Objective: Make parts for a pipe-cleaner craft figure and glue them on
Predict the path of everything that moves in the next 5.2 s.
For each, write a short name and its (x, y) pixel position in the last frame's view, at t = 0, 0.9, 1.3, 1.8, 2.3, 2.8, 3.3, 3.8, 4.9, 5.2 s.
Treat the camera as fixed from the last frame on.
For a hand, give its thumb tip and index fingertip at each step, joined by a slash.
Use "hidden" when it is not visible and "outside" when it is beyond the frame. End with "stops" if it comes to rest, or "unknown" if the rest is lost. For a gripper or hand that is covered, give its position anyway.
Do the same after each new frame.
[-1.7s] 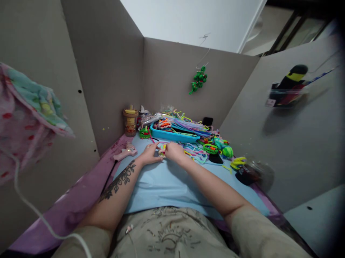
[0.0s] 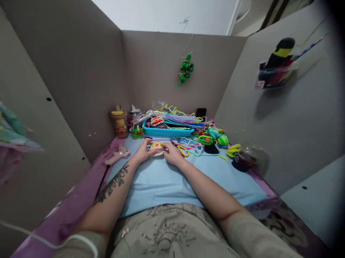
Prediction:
light pink pipe cleaner: hidden hidden hidden hidden hidden (159, 139) (159, 139) (157, 139) (159, 148) (127, 131)
left hand: (157, 151)/(154, 141) (144, 153)/(147, 147) (146, 158)/(150, 149) (146, 157)/(151, 149) (140, 149)/(144, 144) (153, 153)/(151, 138) (143, 140)/(143, 142) (140, 140)/(139, 142) (157, 149)/(155, 149) (131, 134)/(130, 133)
right hand: (166, 152)/(159, 145) (166, 156)/(158, 143) (166, 158)/(157, 143) (166, 158)/(157, 144) (167, 156)/(159, 142) (177, 150)/(175, 150) (183, 143)/(181, 144) (182, 143)/(182, 144) (164, 148)/(162, 147) (174, 147)/(172, 146)

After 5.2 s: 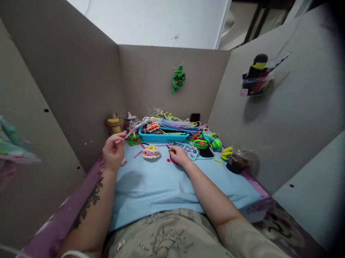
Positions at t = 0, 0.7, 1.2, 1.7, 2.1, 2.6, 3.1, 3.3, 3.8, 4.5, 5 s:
light pink pipe cleaner: (124, 138) (139, 155) (139, 159) (139, 158) (138, 158) stops
small magenta pipe-cleaner coil: (168, 160) (166, 158) (164, 152) (162, 151) (162, 151) (162, 151) (161, 148) (159, 147) (158, 147) (162, 151) (162, 151)
left hand: (127, 141)/(127, 140) (158, 153)/(162, 153) (160, 152)/(162, 151) (160, 153)/(162, 152) (160, 153)/(162, 154) (159, 151)/(161, 153) (158, 150)/(159, 150) (157, 149)/(158, 149) (155, 148)/(157, 148) (161, 152)/(161, 153) (159, 152)/(160, 152)
right hand: (171, 151)/(168, 151) (166, 159)/(166, 158) (163, 152)/(164, 148) (163, 152)/(164, 149) (163, 153)/(163, 150) (165, 153)/(161, 150) (163, 152)/(160, 148) (162, 152)/(159, 148) (160, 155)/(158, 146) (164, 151)/(161, 152) (165, 151)/(163, 152)

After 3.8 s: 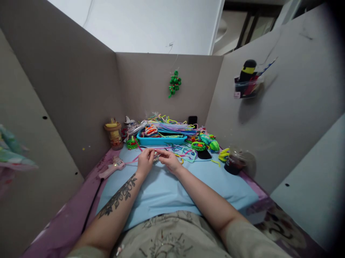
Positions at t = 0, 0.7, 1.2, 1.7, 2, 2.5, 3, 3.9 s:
small magenta pipe-cleaner coil: (156, 150) (161, 155) stops
left hand: (154, 152)/(155, 152) (159, 156)/(160, 157) (157, 155)/(159, 156) (159, 154)/(159, 156) (161, 154)/(160, 156) (159, 154)/(159, 157) stops
right hand: (158, 159)/(156, 150) (162, 155)/(160, 155) (163, 154)/(161, 156) (163, 154)/(162, 155) (162, 153)/(161, 154) (160, 155)/(159, 155) (162, 156)/(160, 157) (162, 156)/(162, 158)

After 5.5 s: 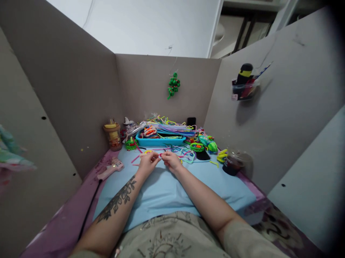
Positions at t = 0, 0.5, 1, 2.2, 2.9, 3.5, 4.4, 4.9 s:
light pink pipe cleaner: (139, 164) (137, 164) (137, 165) (140, 166) (140, 166) (141, 166) (157, 165) (170, 175)

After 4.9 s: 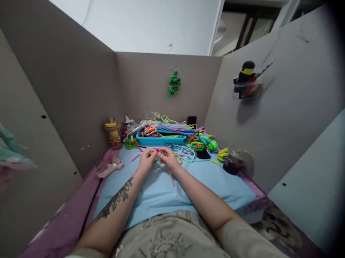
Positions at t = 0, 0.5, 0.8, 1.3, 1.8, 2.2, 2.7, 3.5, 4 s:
red and yellow scissors: (179, 158) (179, 158) (179, 158) (179, 158) (179, 158) (179, 158) (179, 158) (171, 157) (172, 150)
light pink pipe cleaner: (170, 174) (172, 174) (174, 174) (161, 159) (162, 153) (172, 148) (170, 145) (167, 142) (158, 137)
small magenta pipe-cleaner coil: (158, 150) (159, 151) (159, 152) (159, 159) (156, 154) (157, 153) (159, 156) (154, 153) (148, 150)
left hand: (157, 152)/(157, 154) (158, 153)/(158, 154) (159, 153)/(159, 156) (159, 159)/(159, 160) (156, 154)/(157, 157) (157, 153)/(158, 156) (160, 156)/(159, 160) (154, 152)/(155, 155) (148, 149)/(149, 152)
right hand: (157, 154)/(158, 152) (158, 154)/(159, 155) (159, 153)/(161, 155) (161, 159)/(160, 161) (162, 155)/(160, 155) (158, 152)/(159, 154) (159, 155)/(162, 158) (173, 160)/(175, 157) (172, 150)/(175, 154)

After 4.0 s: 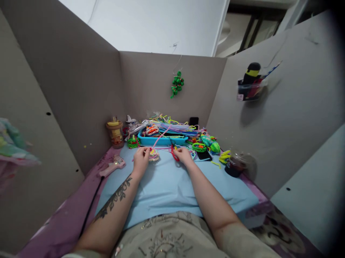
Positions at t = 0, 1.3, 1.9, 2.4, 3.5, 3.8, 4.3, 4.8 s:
red and yellow scissors: (174, 150) (165, 160) (165, 161) (165, 161) (181, 154) stops
light pink pipe cleaner: (160, 137) (158, 133) (162, 136) (162, 137) (163, 150) stops
small magenta pipe-cleaner coil: (150, 150) (150, 148) (156, 150) (157, 150) (162, 157) stops
left hand: (150, 149)/(151, 151) (149, 148)/(150, 150) (156, 150)/(156, 153) (156, 150)/(157, 153) (162, 157)/(161, 162) (162, 159)/(161, 164) (162, 158)/(160, 164) (162, 159)/(162, 157)
right hand: (174, 151)/(176, 155) (161, 162)/(166, 163) (160, 161)/(165, 164) (163, 161)/(166, 164) (161, 159)/(160, 156) (162, 161)/(161, 162) (162, 160)/(160, 160) (163, 158)/(161, 157)

